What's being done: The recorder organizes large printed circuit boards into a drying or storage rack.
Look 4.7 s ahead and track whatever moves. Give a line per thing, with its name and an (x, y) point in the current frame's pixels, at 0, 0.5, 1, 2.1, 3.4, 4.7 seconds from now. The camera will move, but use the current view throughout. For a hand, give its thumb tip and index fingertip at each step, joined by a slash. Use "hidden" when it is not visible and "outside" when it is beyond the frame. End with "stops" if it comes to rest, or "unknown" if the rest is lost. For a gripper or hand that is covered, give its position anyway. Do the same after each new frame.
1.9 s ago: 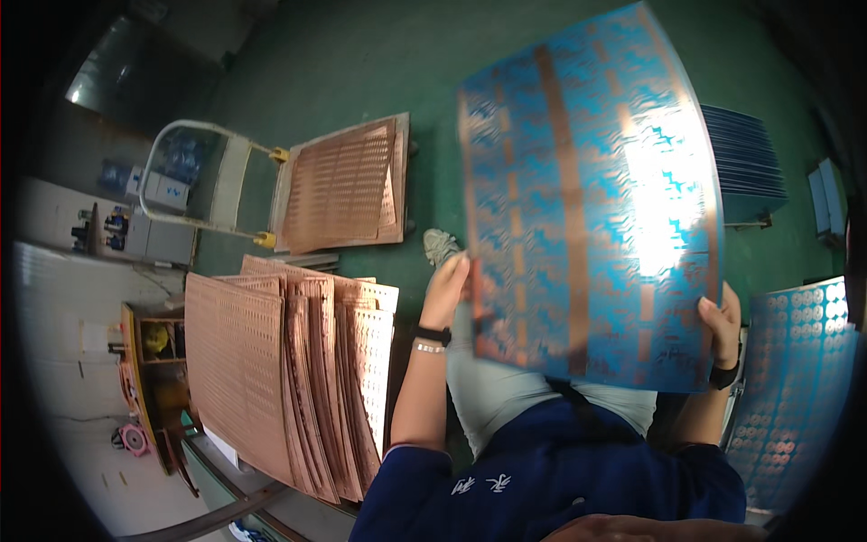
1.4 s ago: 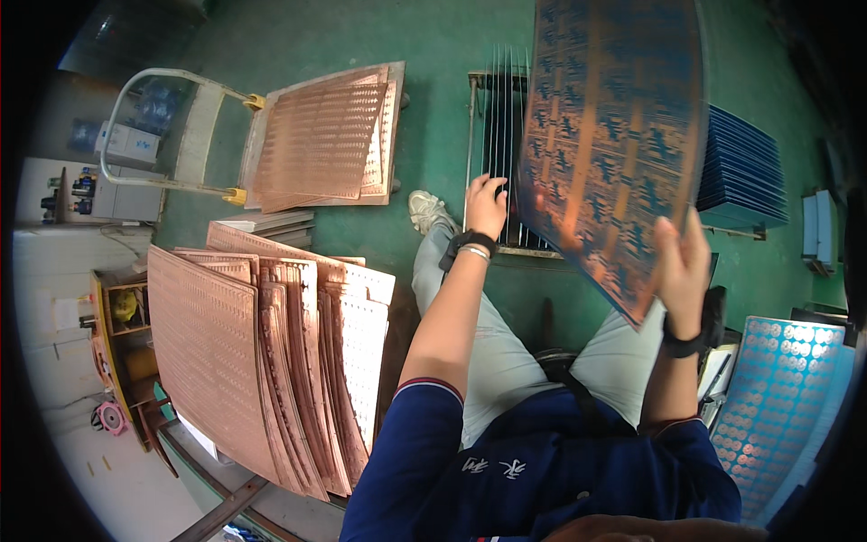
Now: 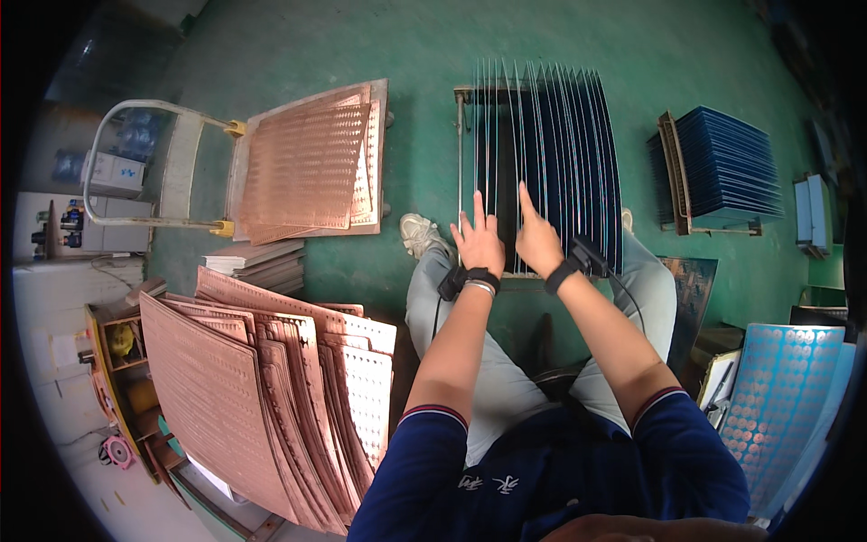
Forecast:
blue and copper circuit board: hidden (501, 140) (590, 246) (636, 294) (641, 303) (577, 223)
left hand: (491, 235)/(489, 222) (495, 224)/(490, 219) (386, 383)/(401, 359) (499, 400)/(509, 358) (440, 397)/(439, 361) (432, 385)/(425, 348)
right hand: (527, 228)/(528, 180) (571, 283)/(568, 249) (689, 269)/(668, 252) (712, 303)/(698, 277) (764, 321)/(759, 292) (704, 364)/(693, 336)

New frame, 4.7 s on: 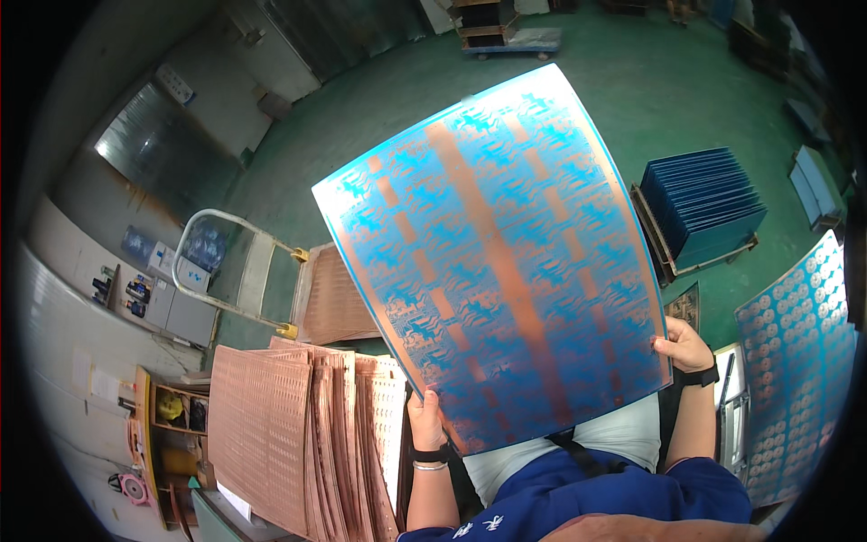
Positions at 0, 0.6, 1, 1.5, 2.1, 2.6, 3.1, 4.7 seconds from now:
blue and copper circuit board: (501, 264) (512, 284) (526, 309) (544, 299) (541, 242) (490, 266) (487, 255) hidden
left hand: (430, 390)/(430, 372) (425, 383)/(428, 366) (427, 367)/(429, 351) (451, 342)/(460, 335) (472, 319)/(472, 315) (492, 311)/(489, 301) (494, 319)/(487, 315) (388, 363)/(395, 354)
right hand: (657, 344)/(644, 328) (656, 326)/(639, 307) (655, 304)/(634, 293) (656, 312)/(642, 296) (601, 274)/(598, 251) (514, 310)/(515, 279) (510, 298)/(517, 254) (604, 293)/(598, 283)

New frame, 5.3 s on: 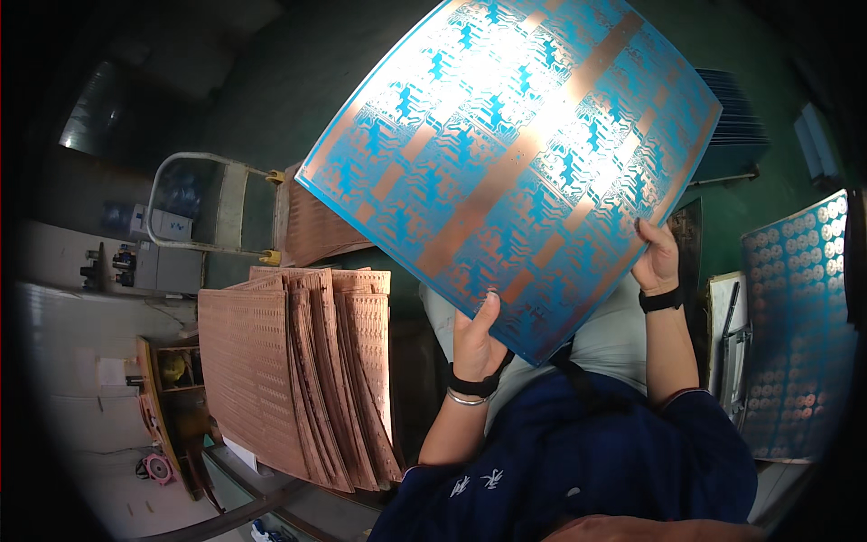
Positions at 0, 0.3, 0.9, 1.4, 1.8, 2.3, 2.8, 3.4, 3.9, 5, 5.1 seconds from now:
blue and copper circuit board: (515, 163) (532, 193) (542, 222) (549, 218) (561, 209) (540, 196) (543, 206) (567, 105) (490, 140) (469, 154) (470, 154)
left hand: (493, 294)/(484, 263) (438, 298)/(439, 271) (434, 286)/(429, 259) (406, 290)/(406, 277) (393, 290)/(405, 274) (391, 298)/(405, 286) (413, 276)/(429, 265) (491, 235)/(503, 238) (474, 200)/(472, 194) (473, 219)/(466, 205) unknown
right hand: (653, 213)/(640, 189) (721, 216)/(713, 197) (719, 226)/(712, 209) (717, 232)/(710, 210) (713, 235)/(709, 207) (713, 239)/(713, 219) (726, 223)/(714, 213) (632, 196)/(629, 182) (508, 185)/(507, 165) (494, 182)/(496, 134) (495, 180)/(496, 133)

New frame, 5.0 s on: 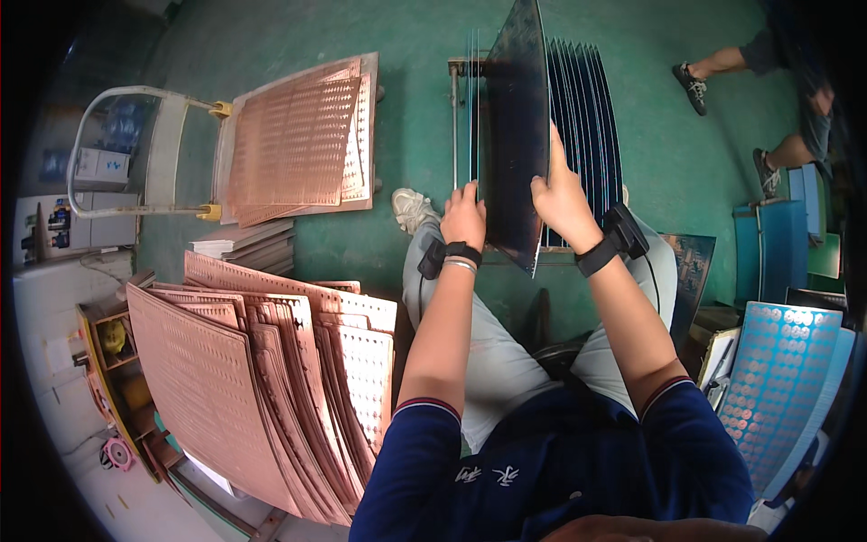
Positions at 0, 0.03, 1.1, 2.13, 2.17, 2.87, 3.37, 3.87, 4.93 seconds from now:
blue and copper circuit board: hidden hidden (491, 89) (660, 247) (661, 246) (654, 238) (672, 207) (636, 249) (710, 197)
right hand: (540, 182)/(560, 121) (541, 180)/(560, 120) (580, 277)/(575, 242) (719, 292)/(717, 269) (720, 293)/(718, 269) (730, 299)/(728, 266) (717, 277)/(718, 249) (746, 301)/(749, 273) (725, 301)/(726, 275)

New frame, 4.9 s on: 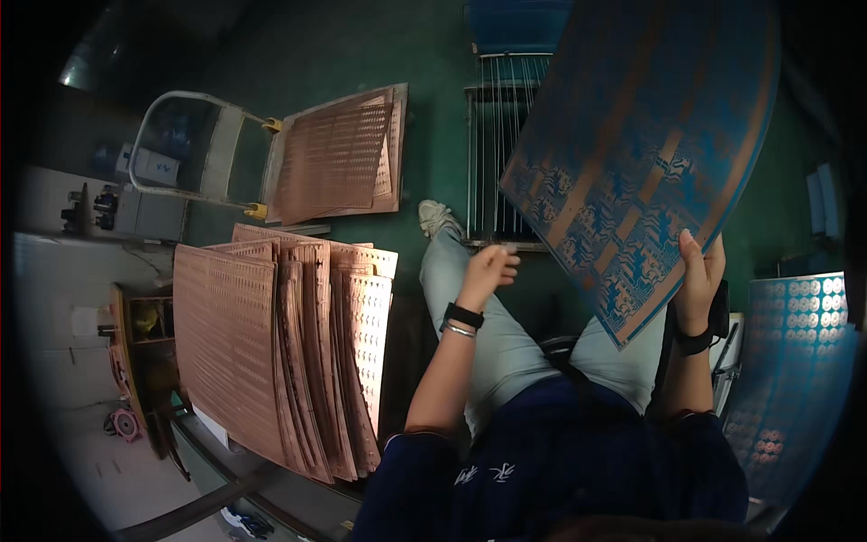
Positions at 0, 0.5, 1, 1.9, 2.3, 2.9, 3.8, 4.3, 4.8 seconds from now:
blue and copper circuit board: (643, 142) (506, 133) (497, 144) (502, 149) (495, 137) hidden hidden hidden hidden
blue and copper circuit board: hidden hidden (460, 136) (460, 136) (460, 136) (466, 123) (616, 188) (608, 156) (624, 170)
left hand: (505, 246)/(517, 250) (493, 200)/(484, 189) (478, 205)/(473, 198) unknown
right hand: (684, 235)/(682, 213) (523, 169)/(531, 134) (520, 164)/(525, 132) (527, 169)/(527, 135) (513, 148)/(520, 106) (536, 220)/(525, 188) (694, 198)/(680, 178) (664, 237)/(659, 208) (716, 264)/(721, 226)

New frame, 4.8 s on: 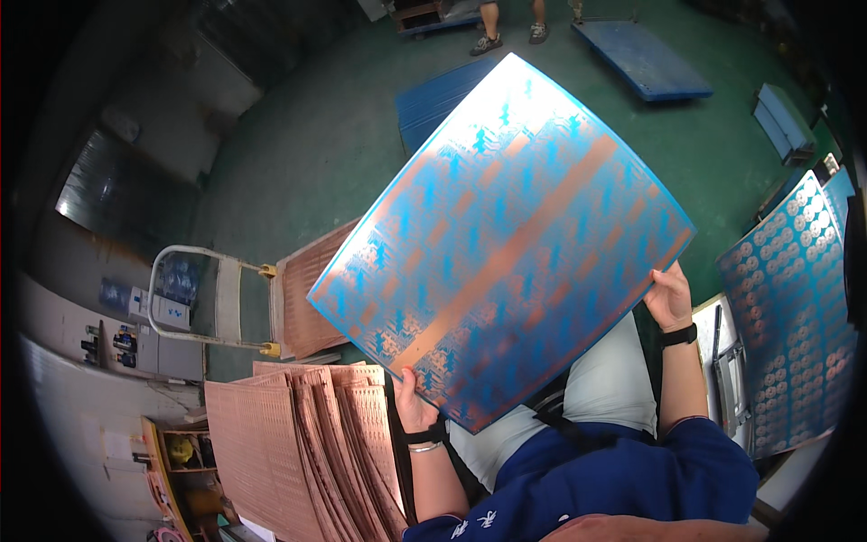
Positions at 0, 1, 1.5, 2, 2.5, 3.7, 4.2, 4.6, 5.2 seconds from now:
blue and copper circuit board: (504, 251) (516, 227) (444, 221) (427, 235) (409, 259) (407, 248) (425, 241) hidden hidden
blue and copper circuit board: hidden hidden hidden (403, 253) (403, 253) (403, 253) (406, 247) (329, 244) (449, 295)
left hand: (405, 368)/(408, 365) (432, 351)/(442, 348) (438, 304)/(439, 302) (452, 293)/(445, 291) (453, 303)/(447, 297) (454, 308)/(446, 302) (457, 306)/(453, 310) (395, 297)/(396, 309) (396, 361)/(411, 356)
right hand: (657, 272)/(653, 235) (560, 349)/(555, 311) (525, 266)/(519, 243) (506, 242)/(498, 215) (464, 280)/(459, 251) (457, 264)/(451, 219) (465, 283)/(452, 250) (519, 296)/(502, 275) (614, 230)/(598, 216)

